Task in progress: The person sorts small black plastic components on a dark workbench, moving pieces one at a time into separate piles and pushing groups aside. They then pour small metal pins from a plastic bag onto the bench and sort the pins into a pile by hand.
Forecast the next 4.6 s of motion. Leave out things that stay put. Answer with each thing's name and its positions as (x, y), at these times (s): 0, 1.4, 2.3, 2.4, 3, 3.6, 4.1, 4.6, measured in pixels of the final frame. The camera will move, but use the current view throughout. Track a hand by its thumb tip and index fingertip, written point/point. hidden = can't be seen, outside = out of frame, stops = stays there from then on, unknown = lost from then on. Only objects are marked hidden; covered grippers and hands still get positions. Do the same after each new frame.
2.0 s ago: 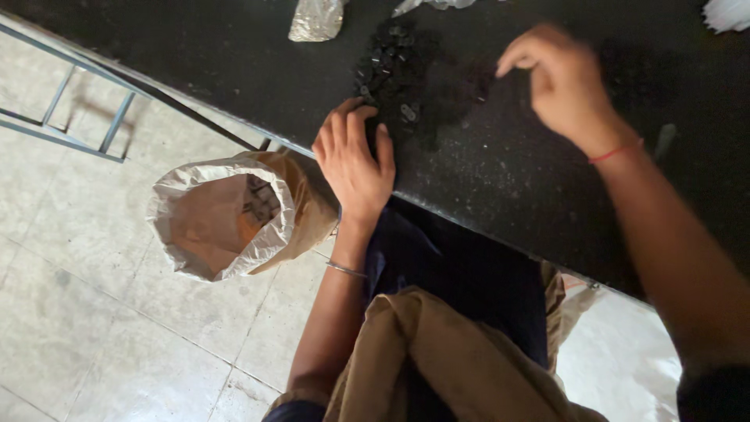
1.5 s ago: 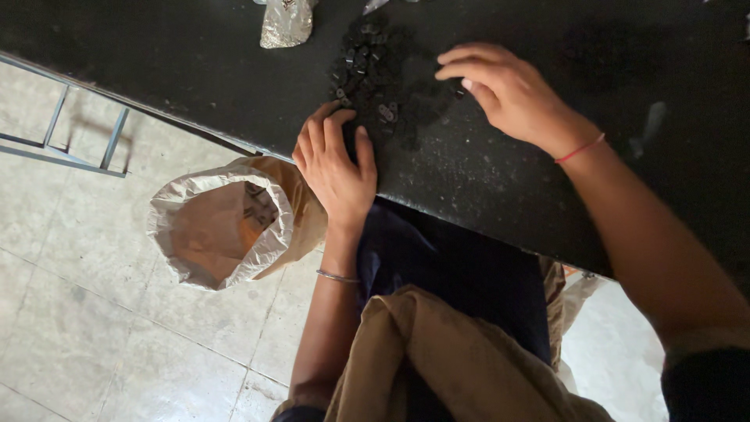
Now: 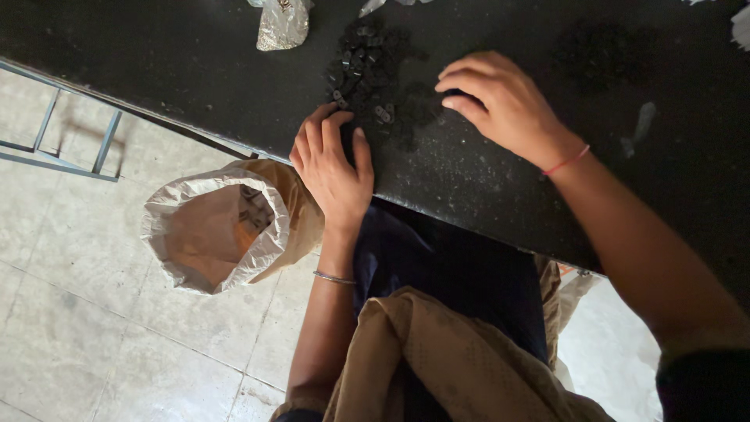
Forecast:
bunch of small black plastic components: (455, 94) hidden (460, 75) (460, 76) (467, 79) (453, 76) (524, 43) hidden
left hand: (358, 132)/(347, 115) (342, 142)/(330, 126) (357, 125)/(345, 109) (357, 126)/(345, 110) (360, 127)/(348, 109) (362, 126)/(349, 107) (358, 127)/(345, 111) (355, 124)/(343, 109)
right hand: (445, 104)/(445, 90) (447, 90)/(442, 82) (477, 69)/(469, 67) (476, 77)/(463, 80) (493, 65)/(471, 62) (451, 89)/(441, 70) (523, 50)/(529, 44) (497, 46)/(491, 36)

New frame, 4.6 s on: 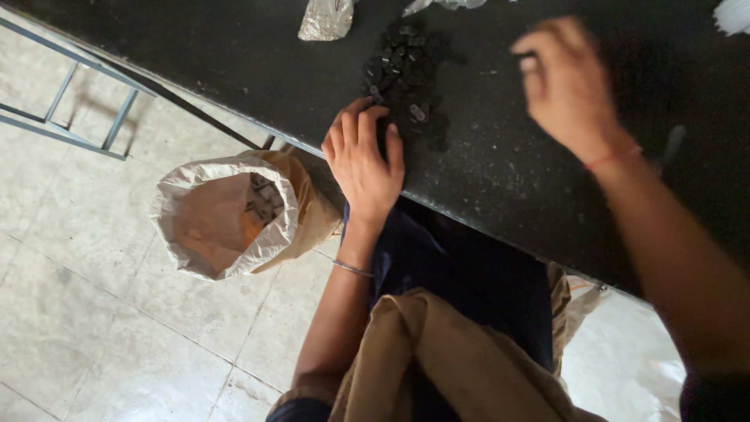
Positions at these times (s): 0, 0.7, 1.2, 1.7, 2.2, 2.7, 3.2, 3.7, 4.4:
bunch of small black plastic components: hidden (488, 91) (484, 106) (477, 119) (465, 125) (517, 97) (510, 111) (604, 74) hidden
left hand: (392, 127)/(383, 112) (396, 121)/(379, 93) (401, 120)/(387, 96) (392, 122)/(380, 99) (394, 124)/(381, 105) (398, 124)/(387, 103) (398, 126)/(388, 106) (395, 129)/(383, 105) (386, 121)/(364, 83)
right hand: (534, 68)/(530, 57) (548, 50)/(526, 53) (472, 118)/(468, 99) (458, 128)/(457, 116) (445, 132)/(447, 122) (566, 52)/(561, 49) (498, 118)/(505, 109) (594, 68)/(599, 72) (539, 59)/(510, 64)

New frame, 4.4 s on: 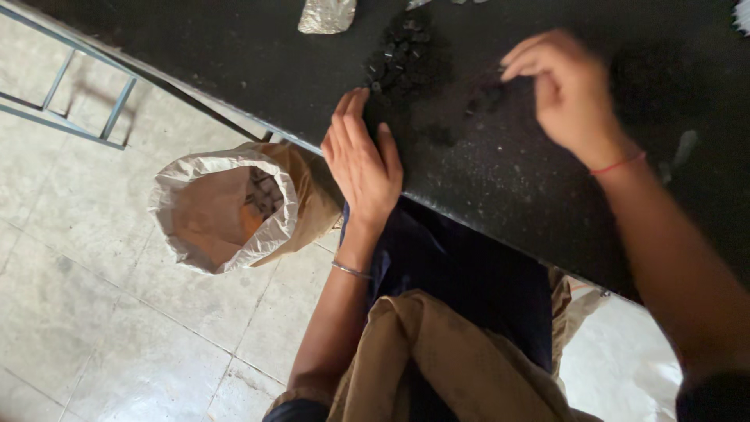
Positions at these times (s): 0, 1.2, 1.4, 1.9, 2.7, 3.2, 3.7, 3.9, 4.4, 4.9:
bunch of small black plastic components: (437, 135) (437, 135) (437, 135) (437, 135) (437, 135) (437, 135) (437, 135) (430, 133) (440, 115) hidden
left hand: (382, 126)/(359, 88) (384, 123)/(363, 85) (384, 121)/(365, 85) (384, 122)/(366, 87) (377, 123)/(358, 86) (354, 143)/(344, 117) (351, 144)/(345, 118) (350, 145)/(344, 118) (352, 149)/(345, 121) (354, 151)/(347, 123)
right hand: (540, 65)/(510, 70) (574, 43)/(557, 45) (551, 59)/(539, 56) (484, 112)/(478, 110) (484, 105)/(487, 88) (470, 112)/(470, 108) (466, 99)/(471, 94) (434, 133)/(432, 118) (438, 122)/(441, 116) (580, 76)/(584, 80)

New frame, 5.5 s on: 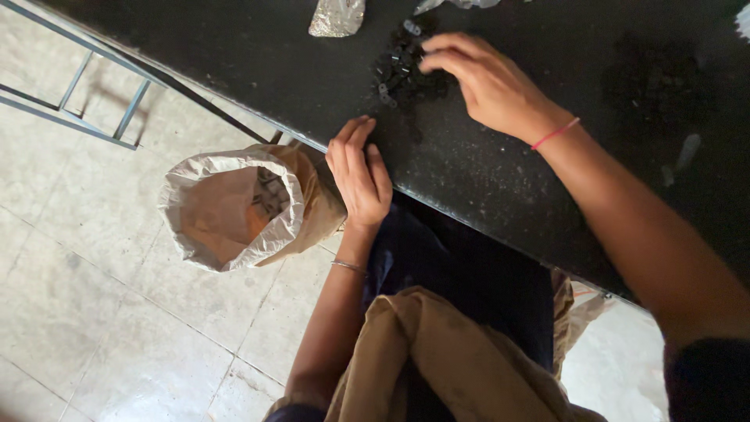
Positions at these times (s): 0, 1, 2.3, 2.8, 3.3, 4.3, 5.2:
bunch of small black plastic components: hidden (497, 94) (493, 99) (492, 90) (516, 111) (521, 120) (521, 120)
right hand: (460, 71)/(430, 67) (508, 80)/(491, 77) (478, 114)/(485, 84) (479, 95)/(488, 83) (506, 116)/(509, 109) (487, 63)/(479, 56) (459, 83)/(457, 74)

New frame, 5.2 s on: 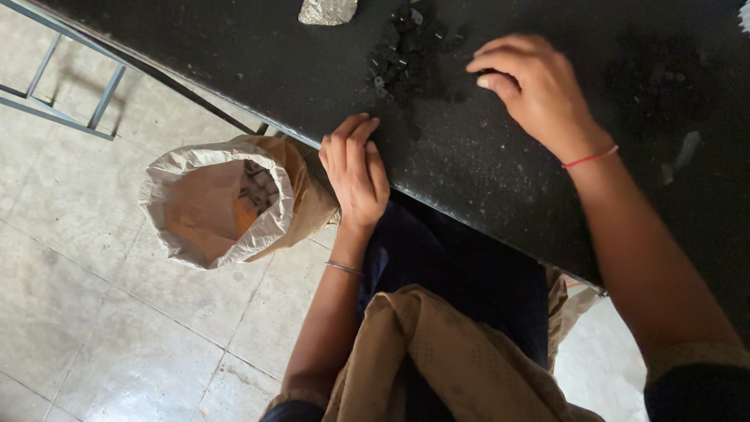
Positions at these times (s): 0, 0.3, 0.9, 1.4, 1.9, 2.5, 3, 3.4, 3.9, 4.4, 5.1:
bunch of small black plastic components: (483, 73) (482, 74) (480, 77) (478, 79) (478, 79) (481, 112) (589, 82) hidden hidden hidden hidden
bunch of small black plastic components: hidden hidden hidden hidden hidden hidden hidden hidden (495, 87) (498, 86) (493, 133)
left hand: (371, 143)/(372, 119) (369, 145)/(370, 121) (365, 146)/(368, 123) (365, 148)/(368, 125) (365, 149)/(370, 125) stops
right hand: (475, 81)/(473, 71) (437, 95)/(437, 82) (464, 81)/(461, 75) (543, 36)/(531, 31) (583, 18)/(579, 22) (477, 122)/(482, 115) (579, 82)/(585, 85) (443, 56)/(423, 39) (578, 43)/(552, 43) (512, 81)/(498, 68) (538, 75)/(526, 61)

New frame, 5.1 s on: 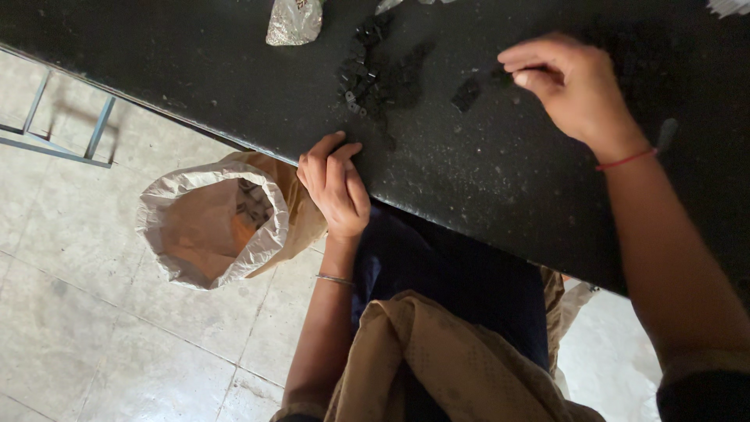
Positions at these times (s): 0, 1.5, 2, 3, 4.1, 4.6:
bunch of small black plastic components: (473, 90) (473, 90) (473, 90) (473, 90) (473, 90) (455, 151)
right hand: (516, 73)/(502, 61) (415, 70)/(398, 64) (442, 74)/(436, 61) (409, 94)/(407, 77) (436, 79)/(430, 59) (444, 171)/(444, 147)

